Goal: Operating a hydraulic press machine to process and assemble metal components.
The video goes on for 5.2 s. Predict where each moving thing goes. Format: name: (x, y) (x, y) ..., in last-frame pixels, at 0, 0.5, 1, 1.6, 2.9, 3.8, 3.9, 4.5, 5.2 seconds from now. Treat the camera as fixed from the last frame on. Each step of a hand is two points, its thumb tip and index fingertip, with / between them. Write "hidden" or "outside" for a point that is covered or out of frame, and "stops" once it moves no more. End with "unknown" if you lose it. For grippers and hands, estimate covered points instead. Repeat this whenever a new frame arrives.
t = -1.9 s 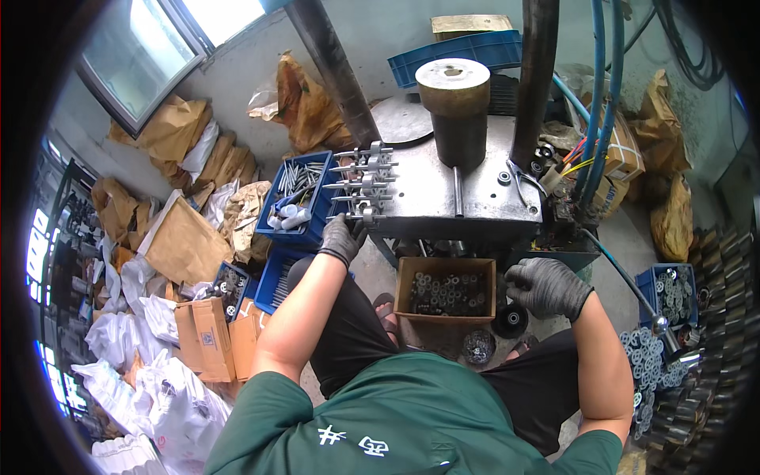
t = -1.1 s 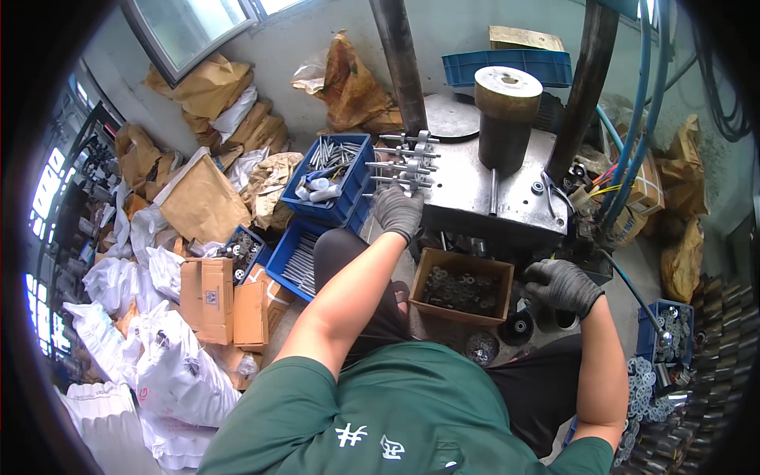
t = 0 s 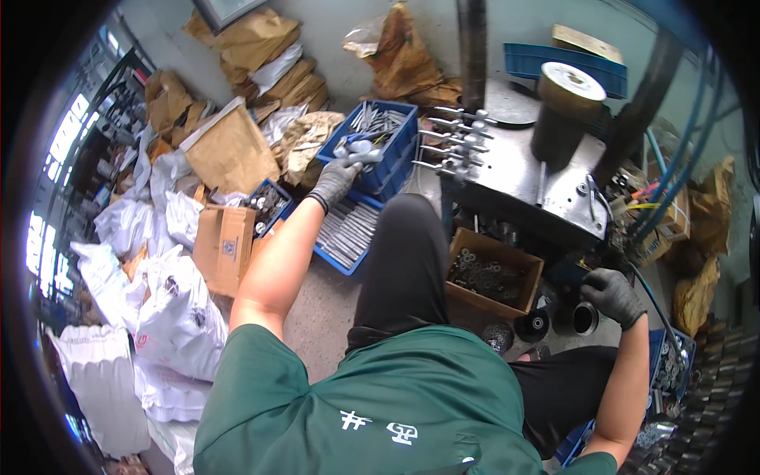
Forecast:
bunch of steel shafts: hidden hidden hidden (344, 241) (345, 216) (533, 169) (534, 170) (528, 185) (530, 186)
left hand: (360, 164)/(358, 173) (337, 236)/(333, 240) (348, 247)/(342, 235) (346, 246)/(348, 247) (343, 228)/(346, 218) (531, 178)/(521, 163) (531, 178)/(522, 164) (530, 169)/(518, 164) (532, 169)/(524, 163)
right hand: (585, 292)/(587, 287) (597, 313)/(596, 312) (605, 311)/(605, 307) (604, 303)/(604, 302) (601, 298)/(600, 297) (585, 307)/(585, 304) (583, 308)/(583, 304) (494, 286)/(495, 280) (486, 296)/(495, 289)

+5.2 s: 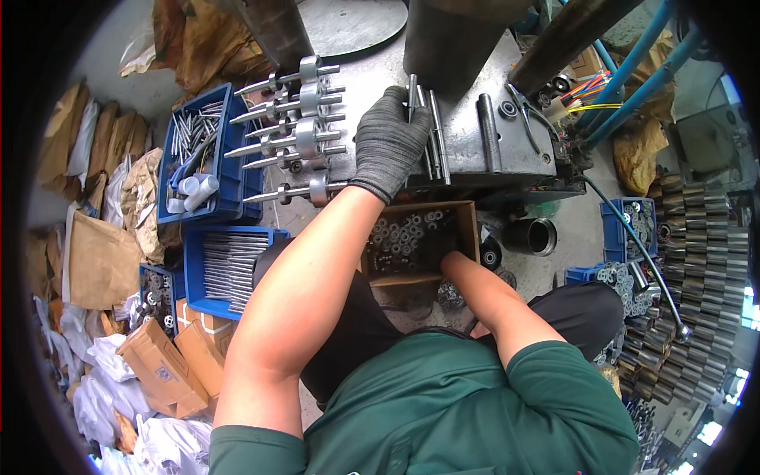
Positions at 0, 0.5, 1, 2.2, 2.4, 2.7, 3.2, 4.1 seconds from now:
handful of small steel rings: hidden hidden hidden hidden hidden hidden (459, 255) (473, 120)
dark steel sleeve tube: (489, 133) (489, 133) (489, 133) (489, 133) (489, 133) (489, 133) (489, 133) (462, 131)
right hand: (419, 254)/(423, 237) (418, 253)/(419, 241) (411, 256)/(417, 246) (416, 263)/(414, 252) (422, 263)/(418, 253) (427, 266)/(422, 254) (465, 271)/(448, 264) (476, 134)/(471, 108)

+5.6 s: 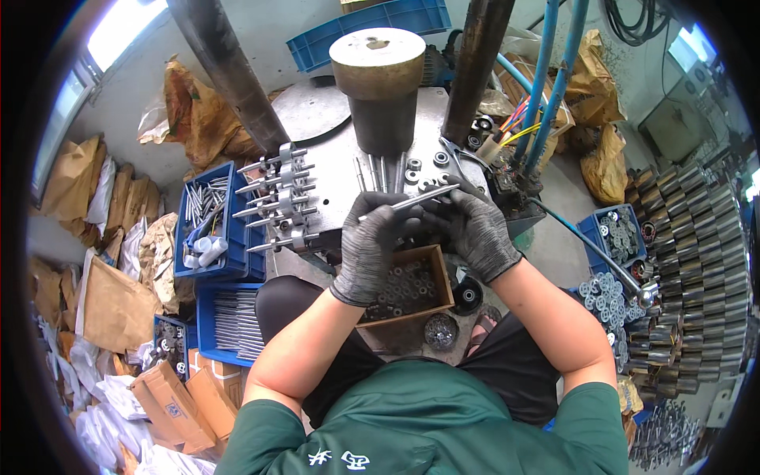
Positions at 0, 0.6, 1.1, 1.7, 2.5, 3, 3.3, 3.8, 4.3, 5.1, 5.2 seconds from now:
single steel shaft: (410, 203) (458, 226) (443, 231) hidden hidden hidden hidden hidden hidden (434, 293) (411, 300)
small steel ring: (449, 192) (466, 196) (446, 203) hidden hidden hidden hidden hidden hidden (432, 297) (409, 306)
round perforated metal rotor: hidden hidden hidden hidden hidden hidden hidden hidden (652, 374) (466, 275) (475, 279)
left hand: (388, 208)/(393, 199) (450, 260)/(456, 246) (438, 253)/(440, 246) (440, 274)/(449, 261) (398, 309)/(403, 295) (386, 302)/(389, 290) (384, 306)/(383, 294) (388, 306)/(384, 296) (417, 303)/(416, 290) (435, 322)/(438, 311) (417, 328)/(420, 317)
right hand: (455, 192)/(448, 181) (478, 184)/(465, 178) (455, 185)/(444, 190) (555, 267)/(553, 260) (612, 345)/(612, 341) (601, 328)/(601, 330) (611, 335)/(612, 340) (613, 336)/(615, 343) (654, 382)/(650, 367) (449, 292)/(467, 262) (458, 290)/(480, 263)

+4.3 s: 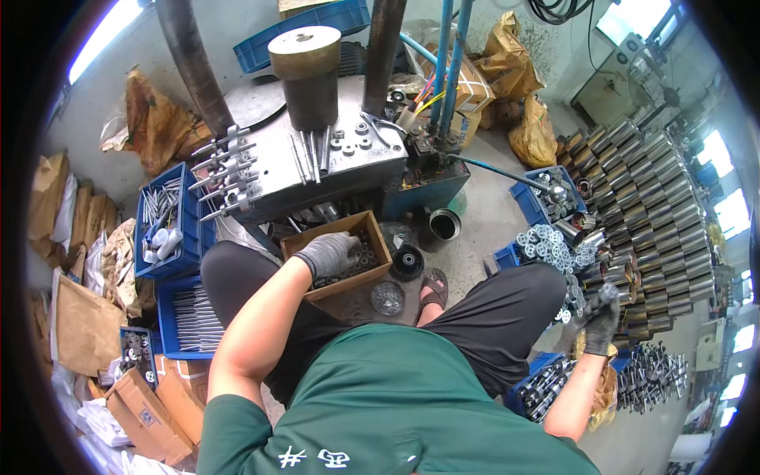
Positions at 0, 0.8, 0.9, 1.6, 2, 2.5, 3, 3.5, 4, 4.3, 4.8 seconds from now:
single steel shaft: hidden (368, 244) (348, 255) (320, 191) (340, 209) (343, 197) (347, 186) (349, 196) (338, 193) (331, 194) (259, 70)
small steel ring: hidden (367, 249) (347, 261) (342, 227) (339, 206) (342, 192) (344, 179) (344, 180) (339, 187) (332, 189) (252, 69)
round perforated metal rotor: (607, 293) (386, 207) (399, 218) (404, 264) (392, 107) (319, 24) (309, 34) stops
dark steel sleeve tube: (325, 150) (325, 150) (325, 150) (325, 150) (325, 150) (325, 150) (330, 147) (334, 150) (337, 153) (327, 155) (198, 78)
blue press lever with ball knob: (507, 173) (507, 173) (507, 173) (507, 173) (507, 173) (507, 173) (507, 173) (507, 173) (497, 170) (492, 167) (500, 135)
left hand: (355, 258)/(353, 249) (373, 271)/(374, 263) (357, 281)/(359, 271) (329, 199)/(333, 192) (354, 224)/(356, 225) (354, 206)/(359, 209) (353, 189)/(358, 194) (354, 196)/(357, 193) (345, 203)/(346, 189) (339, 194)/(336, 177) (273, 69)/(255, 54)
right hand: (613, 301)/(604, 290) (374, 226)/(387, 199) (387, 233)/(403, 206) (394, 267)/(404, 253) (387, 123)/(397, 104) (316, 35)/(332, 14) (307, 40)/(322, 21) (502, 149)/(498, 127) (518, 170)/(520, 152) (521, 173)/(521, 155) (528, 94)/(534, 68)

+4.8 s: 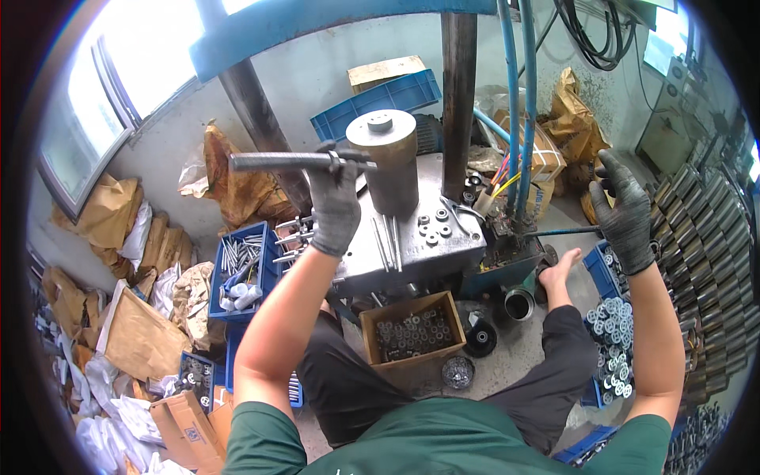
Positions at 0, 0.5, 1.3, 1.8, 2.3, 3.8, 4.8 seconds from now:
single steel shaft: (340, 163) (355, 101) (370, 95) (372, 93) (374, 92) (375, 99) (377, 109)
small steel ring: (332, 162) (344, 91) (368, 81) (371, 84) (373, 82) (372, 88) (375, 93)
dark steel sleeve tube: (279, 162) (308, 71) (357, 43) (363, 45) (366, 44) (367, 59) (372, 70)
blue press lever with ball knob: (571, 230) (570, 206) (572, 257) (566, 269) (561, 283) stops
left hand: (354, 163)/(334, 146) (358, 97)/(344, 84) (377, 93)/(370, 76) (379, 91)/(380, 95) (380, 90)/(381, 96) (383, 97)/(377, 96) (374, 89)/(380, 93)
right hand: (597, 185)/(601, 156) (582, 136)/(592, 102) (597, 263)/(598, 234) (587, 320)/(582, 302) (569, 343)/(582, 341) (570, 350)/(571, 339) (576, 337)/(583, 333)

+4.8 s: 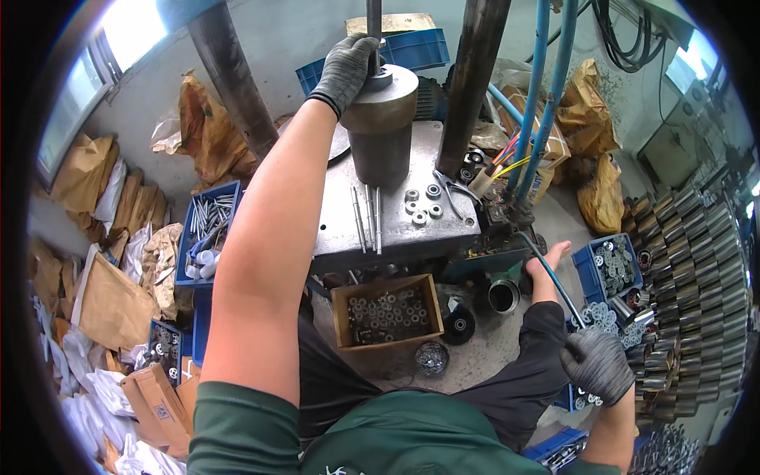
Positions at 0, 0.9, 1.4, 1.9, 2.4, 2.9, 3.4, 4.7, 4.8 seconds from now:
single steel shaft: (374, 62) (374, 62) (373, 61) (366, 59) (393, 98) (410, 277) (402, 309) (275, 250) (275, 250)
small steel ring: (374, 44) (374, 46) hidden hidden hidden (406, 263) hidden (259, 254) (259, 254)
round perforated metal rotor: (378, 80) (378, 80) (378, 80) (374, 76) (396, 191) (414, 292) (404, 329) (286, 250) (286, 250)
dark steel sleeve tube: (374, 18) (372, 19) (369, 22) (354, 1) (343, 43) (397, 223) (390, 219) stops
blue press lever with ball knob: (559, 287) (560, 281) (561, 277) (585, 205) (582, 203) (580, 273) stops
left hand: (373, 38)/(381, 44) (371, 43)/(380, 48) (371, 43)/(378, 47) (371, 39)/(374, 40) (383, 93)/(387, 83) (402, 247)/(416, 260) (405, 283)/(412, 296) (357, 257)/(361, 236) (358, 253)/(364, 235)
right hand: (567, 353)/(574, 350) (575, 341)/(572, 327) (587, 323)/(586, 306) (617, 134)/(621, 126) (612, 124)/(615, 120) (629, 198)/(630, 189) (545, 338)/(547, 328) (463, 326)/(462, 320) (463, 326)/(462, 318)

